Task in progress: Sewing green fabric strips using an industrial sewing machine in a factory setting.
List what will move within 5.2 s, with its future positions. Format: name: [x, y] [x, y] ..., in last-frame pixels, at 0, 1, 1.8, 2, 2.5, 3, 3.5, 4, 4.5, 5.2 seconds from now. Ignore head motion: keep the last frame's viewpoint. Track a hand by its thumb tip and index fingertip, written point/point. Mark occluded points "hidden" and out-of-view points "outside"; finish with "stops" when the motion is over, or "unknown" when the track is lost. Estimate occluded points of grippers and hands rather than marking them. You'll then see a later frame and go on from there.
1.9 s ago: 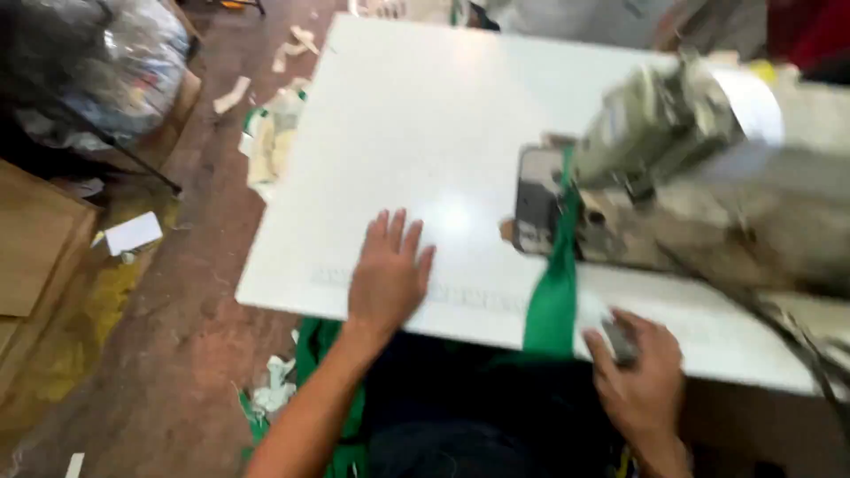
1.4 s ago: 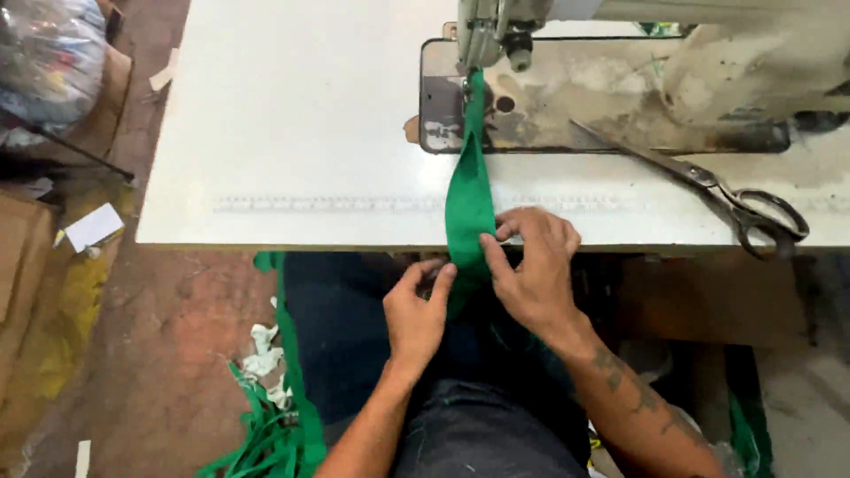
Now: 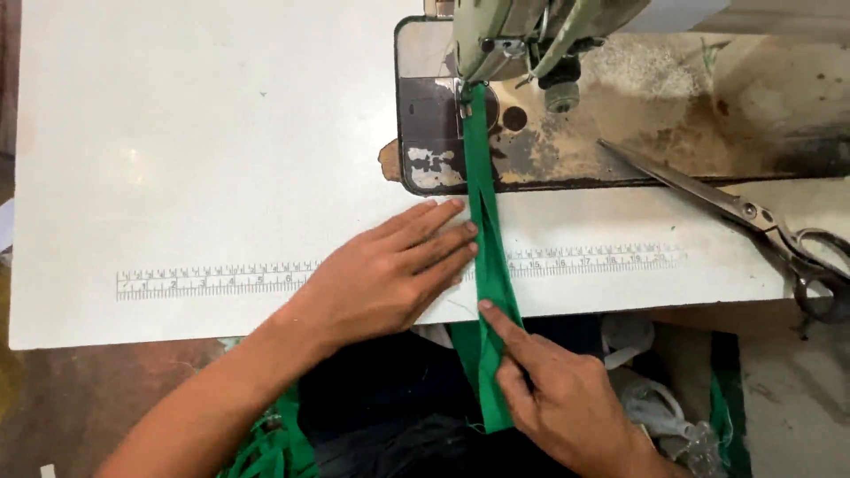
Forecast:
green fabric strip: [493, 266] [490, 272] [492, 261] [490, 238] [489, 235] [491, 238] [489, 222] [489, 207] [498, 256] [495, 265]
left hand: [452, 281]/[480, 248] [451, 294]/[469, 249] [463, 314]/[492, 266] [470, 320]/[497, 263] [457, 302]/[481, 249] [465, 303]/[490, 257] [465, 288]/[479, 240] [455, 233]/[477, 190] [481, 351]/[471, 321] [483, 330]/[476, 313]
right hand: [504, 361]/[485, 302] [532, 396]/[557, 391] [532, 270]/[545, 260] [486, 263]/[480, 187] [506, 233]/[497, 177] [486, 253]/[480, 190] [481, 256]/[475, 188] [486, 202]/[469, 138] [503, 339]/[539, 285] [502, 356]/[488, 306]

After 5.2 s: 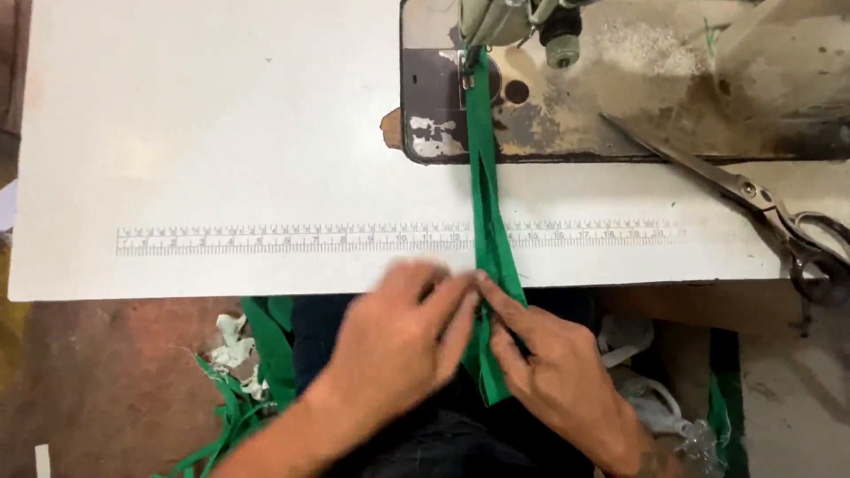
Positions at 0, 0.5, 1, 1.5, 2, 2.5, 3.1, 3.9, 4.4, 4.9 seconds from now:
green fabric strip: [491, 239] [491, 230] [491, 199] [489, 201] [484, 195] [484, 197] [486, 186] [487, 205] [492, 228] [491, 231]
left hand: [476, 297]/[470, 281] [466, 282]/[487, 232] [462, 274]/[490, 223] [457, 287]/[487, 239] [454, 267]/[480, 217] [470, 280]/[486, 227] [469, 278]/[482, 228] [471, 217]/[476, 154] [485, 343]/[484, 311] [475, 260]/[483, 223]
right hand: [495, 328]/[482, 277] [532, 231]/[537, 186] [511, 217]/[497, 159] [506, 245]/[487, 189] [505, 250]/[497, 182] [510, 250]/[491, 189] [496, 254]/[481, 186] [505, 276]/[548, 241] [507, 321]/[481, 271] [505, 325]/[478, 269]

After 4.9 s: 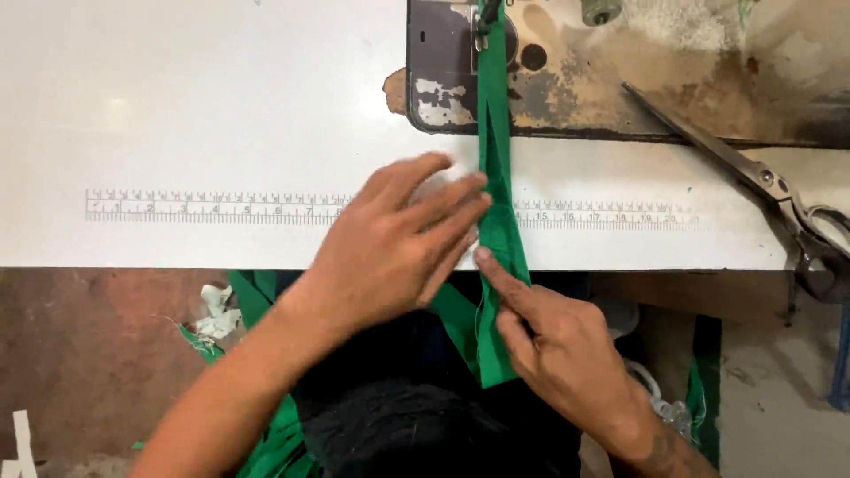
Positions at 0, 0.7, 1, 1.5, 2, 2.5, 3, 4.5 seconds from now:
green fabric strip: [498, 210] [497, 182] [496, 171] [496, 154] [491, 152] [498, 204] [498, 208] [498, 154]
left hand: [479, 241]/[491, 201] [473, 272]/[487, 214] [471, 286]/[486, 223] [468, 217]/[478, 168] [472, 192]/[491, 113] [488, 324]/[481, 299] [480, 284]/[471, 262] [466, 266]/[490, 219]
right hand: [506, 309]/[481, 249] [484, 231]/[496, 133] [471, 264]/[490, 161] [469, 204]/[483, 101] [466, 239]/[548, 138] [505, 290]/[501, 242] [498, 297]/[491, 243] [498, 239]/[494, 158]

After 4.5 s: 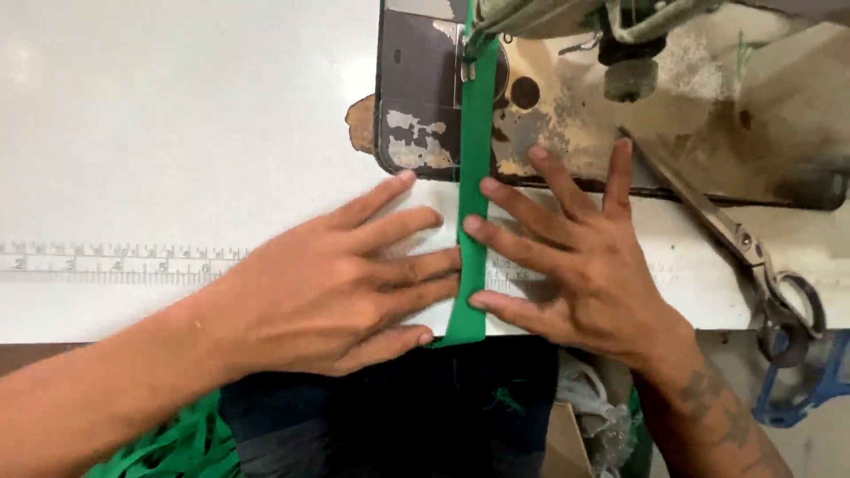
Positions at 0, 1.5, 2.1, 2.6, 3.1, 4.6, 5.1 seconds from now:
green fabric strip: [473, 212] [473, 305] [473, 281] [472, 282] [475, 238] [472, 233] [469, 226]
left hand: [432, 351]/[461, 287] [427, 426]/[420, 398] [457, 400]/[459, 375] [449, 336]/[467, 272] [426, 340]/[464, 270] [434, 346]/[469, 271] [435, 336]/[467, 282]
right hand: [468, 303]/[469, 221] [493, 416]/[519, 362] [480, 386]/[455, 328] [480, 430]/[483, 366] [491, 272]/[493, 199] [472, 272]/[474, 197] [458, 272]/[457, 190]

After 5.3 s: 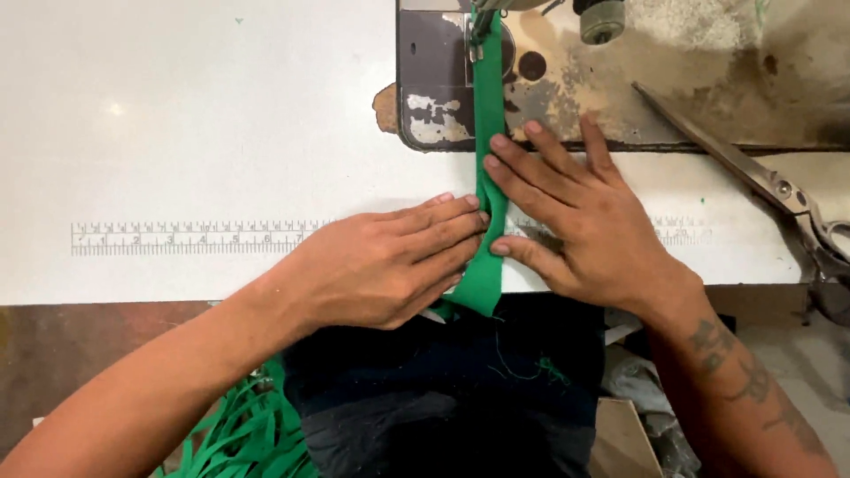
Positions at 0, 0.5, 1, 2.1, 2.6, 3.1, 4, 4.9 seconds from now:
green fabric strip: [493, 186] [487, 180] [488, 157] [474, 217] [507, 251] [499, 259] [493, 230] [491, 194]
left hand: [459, 286]/[484, 242] [453, 298]/[484, 255] [459, 242]/[483, 199] [448, 348]/[421, 315] [473, 376]/[470, 350] [481, 352]/[475, 322] [480, 334]/[470, 320] [471, 279]/[491, 219]
right hand: [494, 245]/[486, 161] [480, 275]/[477, 178] [493, 230]/[482, 136] [534, 343]/[539, 326] [520, 368]/[530, 374] [496, 378]/[559, 301] [509, 337]/[482, 271] [499, 212]/[486, 138]

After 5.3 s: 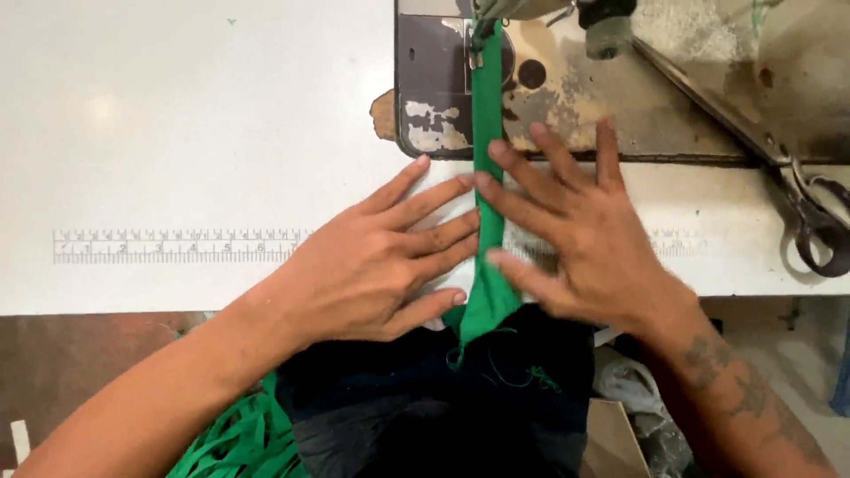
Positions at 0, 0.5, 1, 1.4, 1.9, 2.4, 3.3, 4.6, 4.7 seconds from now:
green fabric strip: [490, 206] [487, 174] [493, 189] [493, 248] [498, 252] [488, 256] [490, 204] [487, 252] [486, 254]
left hand: [466, 309]/[488, 240] [461, 250]/[474, 194] [462, 202]/[485, 154] [474, 367]/[456, 322] [491, 377]/[490, 356] [469, 290]/[490, 233] [474, 320]/[476, 256] [476, 366]/[458, 317] [475, 365]/[463, 327]
right hand: [480, 260]/[479, 175] [484, 224]/[475, 129] [468, 281]/[518, 219] [498, 327]/[545, 256] [513, 339]/[486, 287] outside/[435, 377] [467, 282]/[477, 184] [489, 331]/[517, 268] [489, 334]/[498, 275]

